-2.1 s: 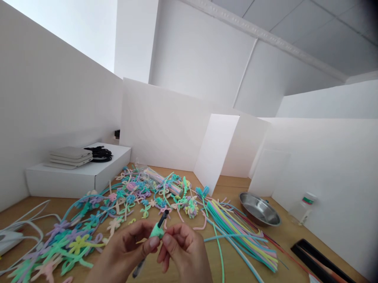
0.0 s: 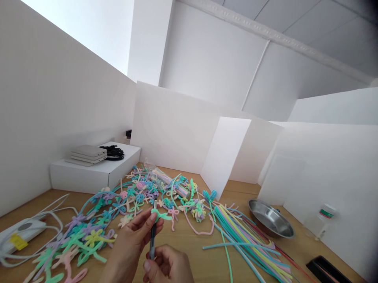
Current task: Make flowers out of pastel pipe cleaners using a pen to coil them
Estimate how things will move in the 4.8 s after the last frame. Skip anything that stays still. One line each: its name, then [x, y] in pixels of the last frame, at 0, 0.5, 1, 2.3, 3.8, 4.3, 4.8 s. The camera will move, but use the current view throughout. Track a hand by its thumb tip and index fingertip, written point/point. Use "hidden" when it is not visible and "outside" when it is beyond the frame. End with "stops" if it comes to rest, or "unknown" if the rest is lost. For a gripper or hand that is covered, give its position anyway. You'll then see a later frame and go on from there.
mint green pipe cleaner: [159, 215] [146, 207] [154, 211] [169, 231] [177, 230] [179, 233] [181, 236]
black and clear pen: [153, 236] [166, 251] [178, 265] stops
left hand: [161, 217]/[156, 210] [142, 208]/[142, 202] [148, 215]/[151, 208] [171, 228]/[170, 225] [175, 230]/[174, 226] unknown

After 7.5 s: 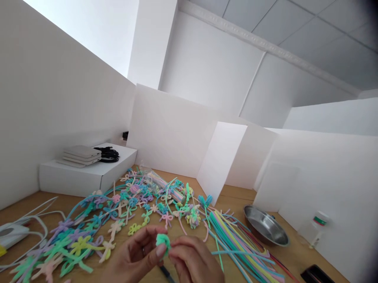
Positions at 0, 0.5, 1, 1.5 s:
mint green pipe cleaner: [163, 242] [164, 244] [168, 243] [168, 249]
left hand: [165, 244]/[166, 233] [164, 247]/[169, 232] [169, 247]/[173, 231] [170, 251]/[176, 239]

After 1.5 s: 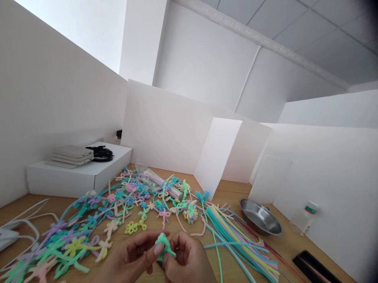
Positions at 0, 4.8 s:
left hand: [165, 247]/[171, 235] [160, 242]/[162, 241]
right hand: [157, 252]/[168, 253] [171, 245]/[163, 236]

